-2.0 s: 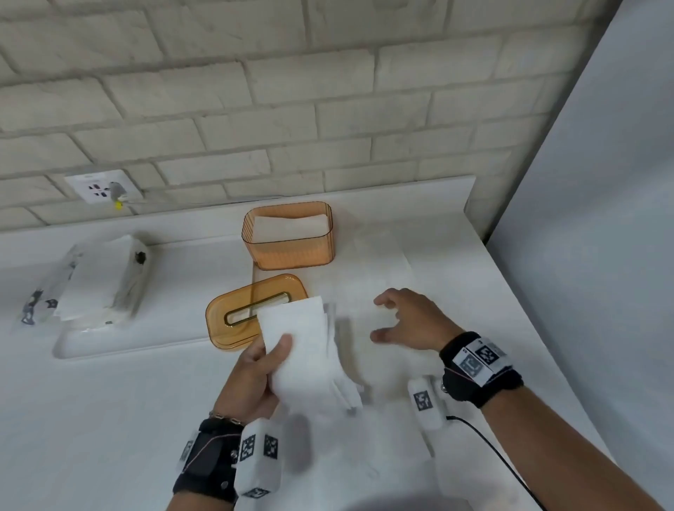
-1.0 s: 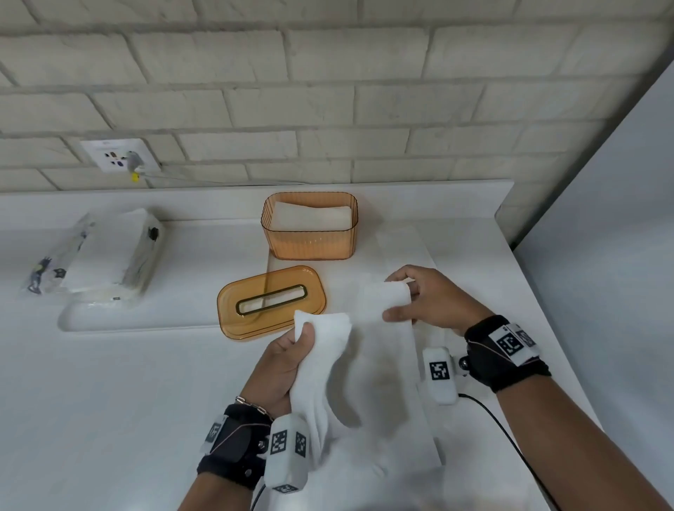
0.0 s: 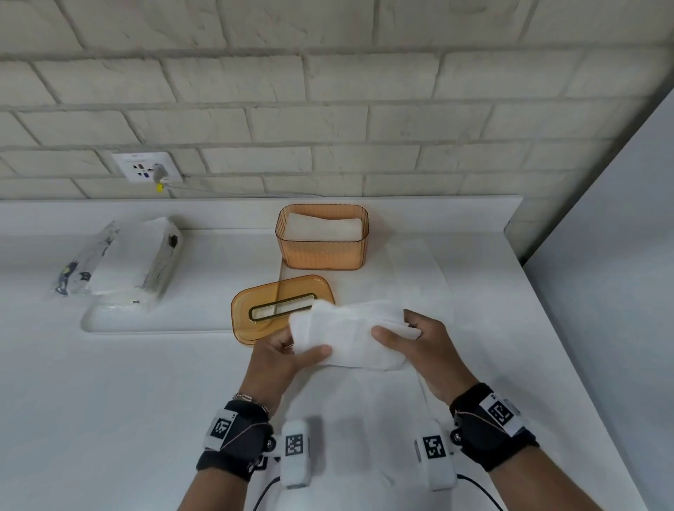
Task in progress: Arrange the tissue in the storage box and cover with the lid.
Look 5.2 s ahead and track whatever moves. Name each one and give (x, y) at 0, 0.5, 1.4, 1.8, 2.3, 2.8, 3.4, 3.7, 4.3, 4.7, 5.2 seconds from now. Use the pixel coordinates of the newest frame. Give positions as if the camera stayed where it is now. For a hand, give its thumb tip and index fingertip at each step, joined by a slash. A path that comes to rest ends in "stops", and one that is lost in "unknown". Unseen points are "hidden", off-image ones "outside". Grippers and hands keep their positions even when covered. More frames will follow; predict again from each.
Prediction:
stack of white tissues: (352, 335) (334, 351) (328, 333) (334, 329) (338, 328) (323, 340) (342, 345) (344, 353) (334, 350) (334, 338) (335, 345)
left hand: (328, 353)/(319, 332) (323, 372)/(315, 347) (307, 329)/(304, 321) (302, 317)/(310, 317) (289, 328)/(317, 344) (290, 340)/(300, 345) (306, 363)/(319, 356) (289, 333)/(326, 340) (325, 350)/(326, 348) (335, 353)/(320, 327) (332, 360)/(321, 340)
right hand: (375, 332)/(377, 325) (347, 366)/(348, 325) (357, 361)/(353, 328) (370, 363)/(358, 322) (388, 326)/(373, 261) (457, 294)/(432, 266) (380, 330)/(372, 312) (376, 344)/(375, 326) (355, 374)/(366, 297) (349, 354)/(352, 335) (345, 360)/(351, 334)

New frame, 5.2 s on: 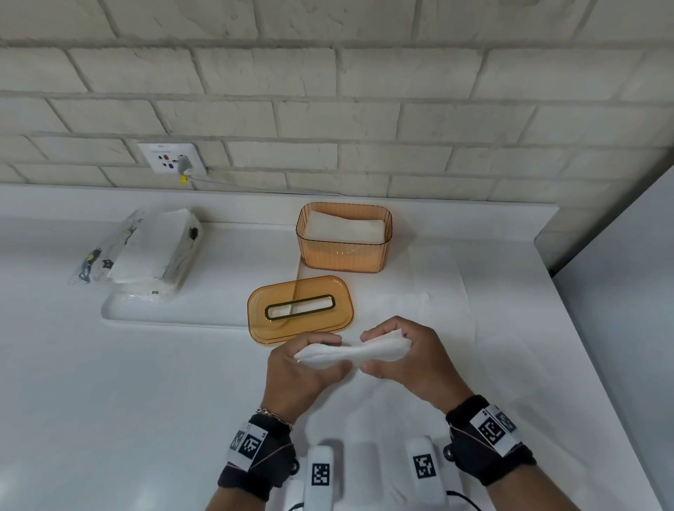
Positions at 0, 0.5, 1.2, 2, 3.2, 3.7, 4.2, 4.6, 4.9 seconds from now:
stack of white tissues: (353, 352) (355, 350) (352, 345) (352, 343) (357, 263) (351, 223) (352, 227) (351, 228) (364, 225)
left hand: (349, 367)/(339, 346) (342, 361)/(340, 346) (348, 356)/(334, 341) (341, 351)/(334, 336) (330, 253)/(329, 255) (324, 223)/(318, 224) (325, 232)/(314, 221) (326, 236)/(312, 213) (374, 221)/(355, 211)
right hand: (363, 368)/(371, 342) (366, 360)/(373, 344) (366, 356)/(370, 341) (360, 355)/(366, 342) (397, 304)/(401, 289) (393, 338)/(399, 301) (396, 319)/(411, 284) (402, 317)/(441, 278) (404, 322)/(430, 291)

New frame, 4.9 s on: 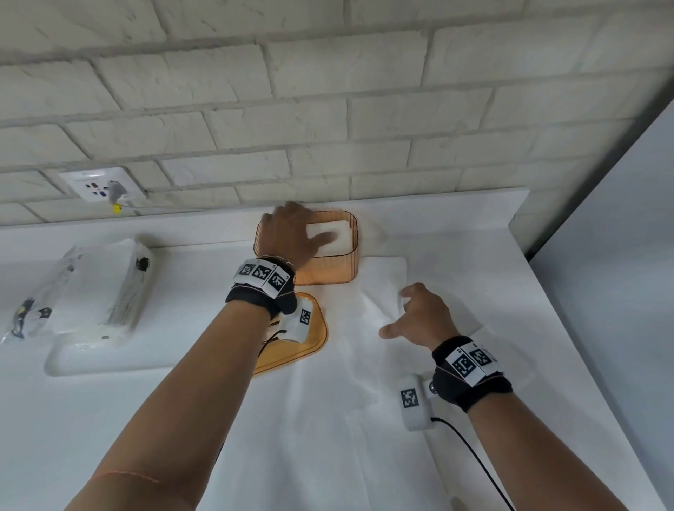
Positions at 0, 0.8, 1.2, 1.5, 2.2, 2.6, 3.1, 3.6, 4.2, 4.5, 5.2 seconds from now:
stack of white tissues: (325, 236) (308, 240) stops
stack of white tissues: hidden (381, 316) (377, 321) (364, 300) (384, 304) (360, 295) (396, 327) (397, 329) (382, 328) (370, 329) (316, 389)
left hand: (336, 230)/(316, 220) (381, 320)/(354, 275) (380, 329)/(373, 329) (357, 284)/(359, 283) (389, 279)/(382, 289) (353, 273)/(353, 271) (379, 297)/(382, 312) (378, 317)/(371, 320) (372, 333)/(350, 304) (364, 322)/(359, 319) (302, 363)/(312, 366)
right hand: (381, 335)/(406, 296) (404, 316)/(399, 293) (415, 278)/(405, 300) (401, 285)/(398, 287) (385, 346)/(377, 321) (426, 340)/(425, 324) (397, 300)/(414, 287) (399, 314)/(407, 285) (389, 313)/(387, 282) (381, 312)/(380, 287) (377, 424)/(375, 395)

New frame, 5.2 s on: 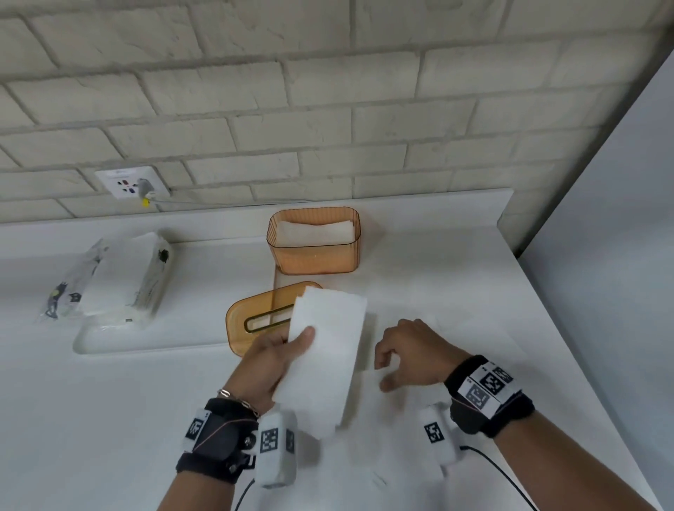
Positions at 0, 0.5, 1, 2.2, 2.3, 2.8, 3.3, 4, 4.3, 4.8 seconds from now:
stack of white tissues: (324, 357) (361, 341) (353, 312) (348, 346) (350, 346) (342, 344) (341, 343) (343, 341) (346, 335) (354, 302)
left hand: (312, 332)/(320, 339) (348, 334)/(353, 334) (337, 329)/(320, 306) (338, 358)/(326, 341) (335, 360)/(323, 345) (332, 359)/(321, 344) (340, 359)/(328, 348) (340, 352)/(330, 341) (336, 350)/(325, 344) (323, 311)/(323, 308)
right hand: (378, 392)/(377, 368) (373, 316)/(364, 318) (380, 328)/(380, 316) (354, 360)/(361, 317) (360, 361)/(363, 325) (368, 354)/(363, 335) (371, 340)/(362, 336) (369, 343)/(358, 337) (371, 334)/(363, 327) (390, 315)/(381, 296)

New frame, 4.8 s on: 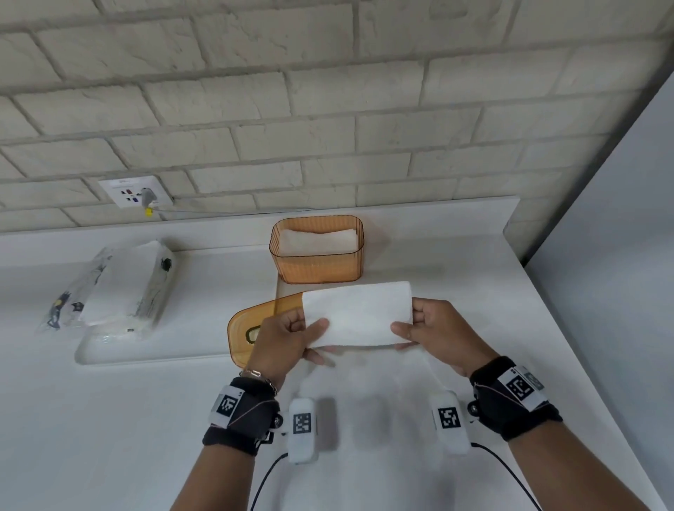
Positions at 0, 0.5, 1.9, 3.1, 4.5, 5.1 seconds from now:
stack of white tissues: (358, 314) (319, 233) (319, 241) stops
stack of white tissues: hidden hidden (389, 344) (348, 365) (380, 332) (363, 343)
left hand: (326, 323)/(326, 319) (285, 240)/(288, 239) (391, 361)/(377, 329) (350, 373)/(341, 357) (334, 312)/(352, 325) (337, 322)/(349, 327)
right hand: (394, 327)/(385, 308) (435, 405)/(430, 328) (417, 392)/(406, 327) (432, 358)/(419, 337) (387, 309)/(394, 306) (377, 324)/(389, 287)

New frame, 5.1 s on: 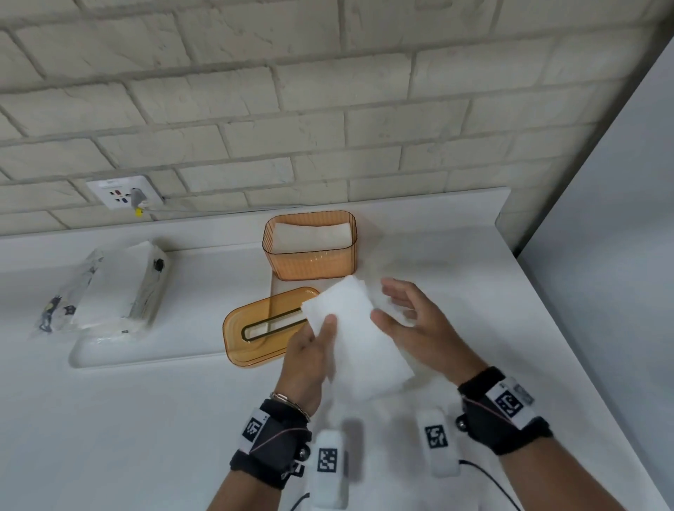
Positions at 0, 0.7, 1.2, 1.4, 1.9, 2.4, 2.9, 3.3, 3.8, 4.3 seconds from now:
stack of white tissues: (358, 337) (311, 376) (298, 384) (305, 391) (342, 329) (328, 337) (302, 353) (277, 369) (381, 350) (282, 361)
left hand: (331, 317)/(344, 322) (311, 349)/(320, 345) (298, 348)/(312, 354) (311, 348)/(319, 350) (343, 321)/(338, 310) (313, 299)/(327, 293) (298, 305)/(316, 307) (283, 328)/(303, 320) (380, 348)/(375, 338) (283, 317)/(294, 331)
right hand: (371, 318)/(382, 281) (401, 412)/(375, 345) (397, 355)/(392, 344) (388, 313)/(395, 304) (363, 292)/(373, 286) (378, 338)/(357, 289) (378, 344)/(374, 335) (429, 296)/(399, 322) (373, 307)/(356, 313) (391, 413)/(366, 356)

